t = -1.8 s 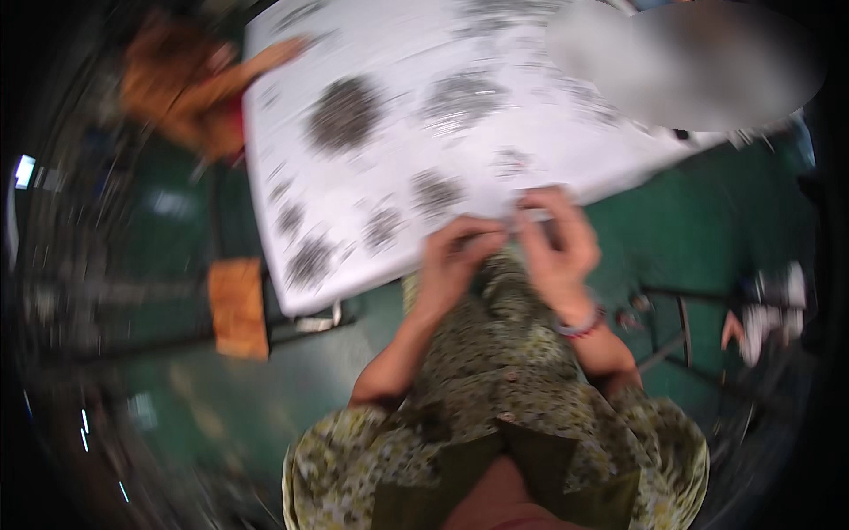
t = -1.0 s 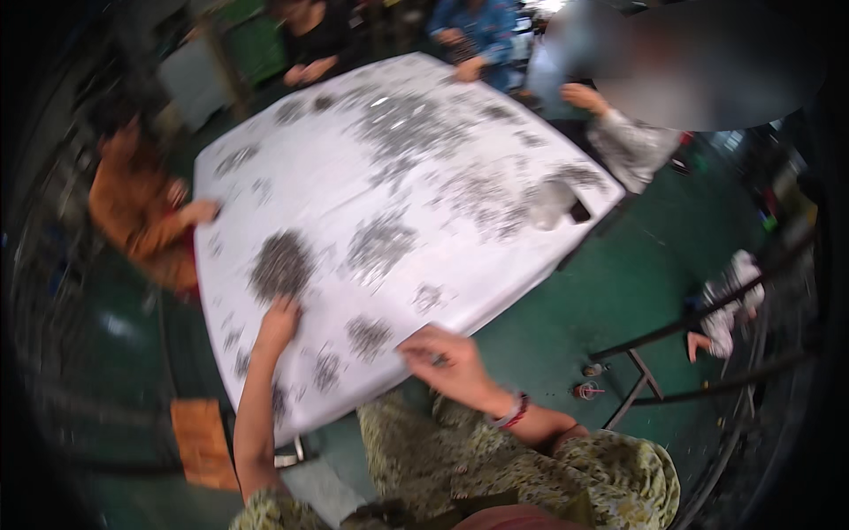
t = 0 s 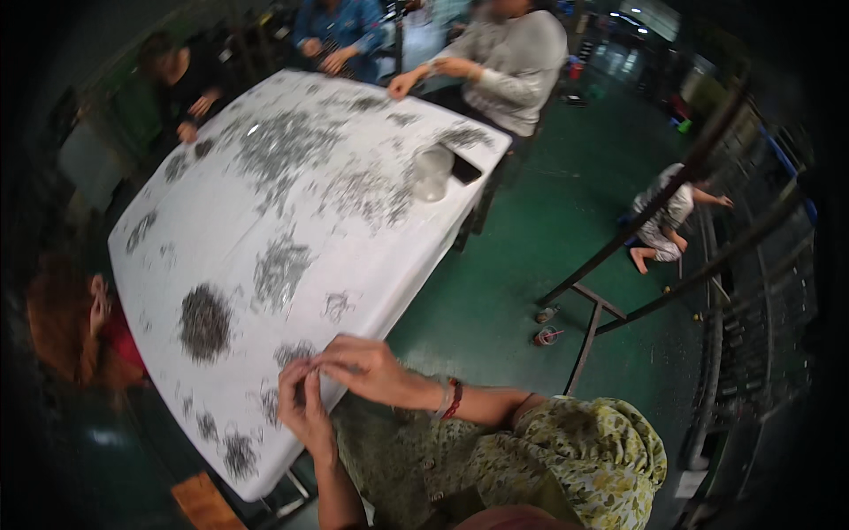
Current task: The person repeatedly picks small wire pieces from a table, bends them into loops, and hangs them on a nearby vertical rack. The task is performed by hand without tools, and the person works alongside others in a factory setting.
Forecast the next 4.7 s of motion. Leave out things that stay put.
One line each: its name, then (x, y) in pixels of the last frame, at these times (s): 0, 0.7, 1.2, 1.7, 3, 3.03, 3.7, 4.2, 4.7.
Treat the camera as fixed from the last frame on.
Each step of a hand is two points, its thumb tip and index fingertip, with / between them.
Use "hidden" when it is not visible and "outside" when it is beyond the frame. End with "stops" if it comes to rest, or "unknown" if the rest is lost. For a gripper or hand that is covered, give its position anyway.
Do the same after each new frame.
chain of wire hooks and metal pieces: (316, 367) (345, 371) (336, 354) (340, 359) (324, 357) (323, 358) (343, 364) (336, 364) (331, 356)
left hand: (311, 374)/(310, 367) (342, 375)/(339, 371) (337, 363)/(334, 357) (341, 367)/(339, 360) (320, 364)/(313, 360) (319, 363)/(312, 360) (337, 371)/(336, 366) (332, 371)/(330, 367) (331, 366)/(329, 359)
right hand: (326, 368)/(317, 360) (325, 256)/(322, 255) (343, 335)/(337, 330) (337, 353)/(331, 348) (332, 357)/(323, 344) (331, 358)/(322, 345) (305, 306)/(295, 306) (332, 331)/(328, 322) (333, 357)/(329, 348)

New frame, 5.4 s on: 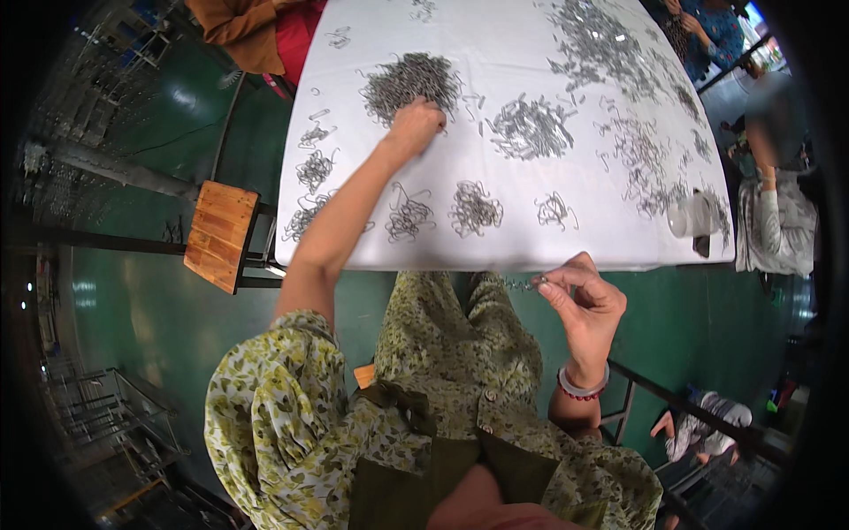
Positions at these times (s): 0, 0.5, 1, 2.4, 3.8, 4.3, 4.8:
chain of wire hooks and metal pieces: (520, 284) (515, 303) (508, 304) (702, 442) hidden hidden hidden
left hand: (439, 128)/(437, 124) (474, 194)/(472, 182) (436, 130)/(437, 125) (750, 406)/(755, 388) (566, 256)/(571, 253) (569, 253)/(573, 251) (536, 273)/(537, 269)
right hand: (537, 290)/(546, 279) (525, 303)/(535, 291) (537, 296)/(542, 280) (726, 436)/(741, 430) unknown

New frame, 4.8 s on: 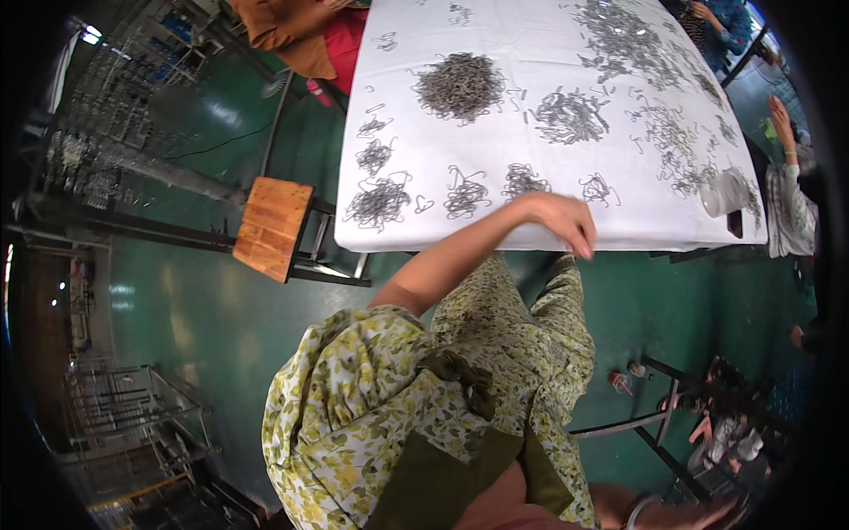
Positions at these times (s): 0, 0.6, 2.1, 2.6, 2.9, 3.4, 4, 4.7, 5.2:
short chain of wire hooks and metal pieces: hidden hidden (620, 163) (596, 187) (584, 190) (583, 200) (572, 189) (562, 175) (587, 194)
small flat metal strip: hidden hidden hidden hidden hidden hidden (587, 137) (590, 142) (591, 190)
left hand: (583, 249)/(584, 247) (455, 129)/(448, 131) (430, 141)/(420, 136) (512, 143)/(512, 144) (569, 195)/(570, 195) (577, 196)/(574, 190) (563, 190)/(565, 188) (557, 181)/(556, 175) (578, 204)/(577, 197)

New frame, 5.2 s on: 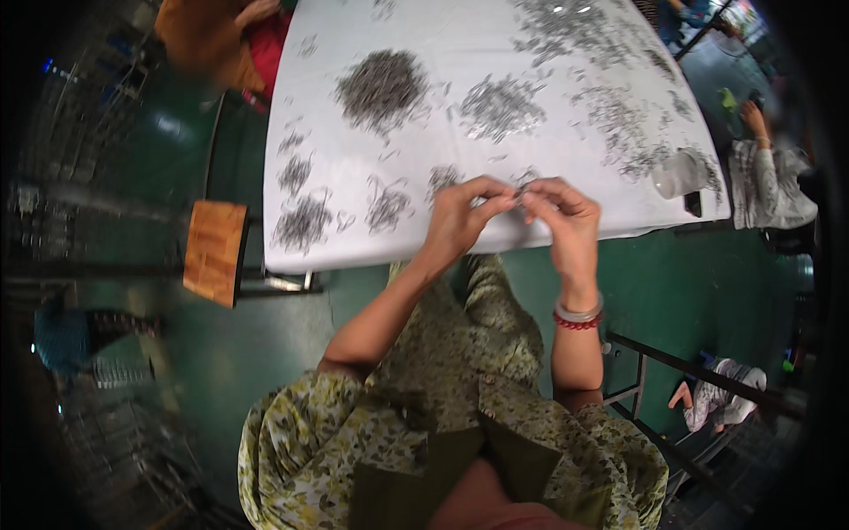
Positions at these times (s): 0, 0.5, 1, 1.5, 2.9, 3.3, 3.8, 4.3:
short chain of wire hooks and metal pieces: (519, 196) (521, 218) (514, 224) (513, 230) (526, 223) (544, 218) (555, 230) (549, 251)
left hand: (509, 207)/(508, 199) (396, 154)/(394, 153) (492, 202)/(493, 199) (511, 221)/(511, 212) (510, 228)/(512, 213) (375, 142)/(373, 141) (359, 126)/(355, 125) (409, 129)/(406, 129)
right hand: (528, 198)/(528, 188) (527, 209)/(528, 200) (522, 223)/(522, 210) (522, 230)/(526, 211) (538, 217)/(540, 211) (554, 216)/(560, 202) (560, 229)/(566, 215) (555, 250)/(560, 235)

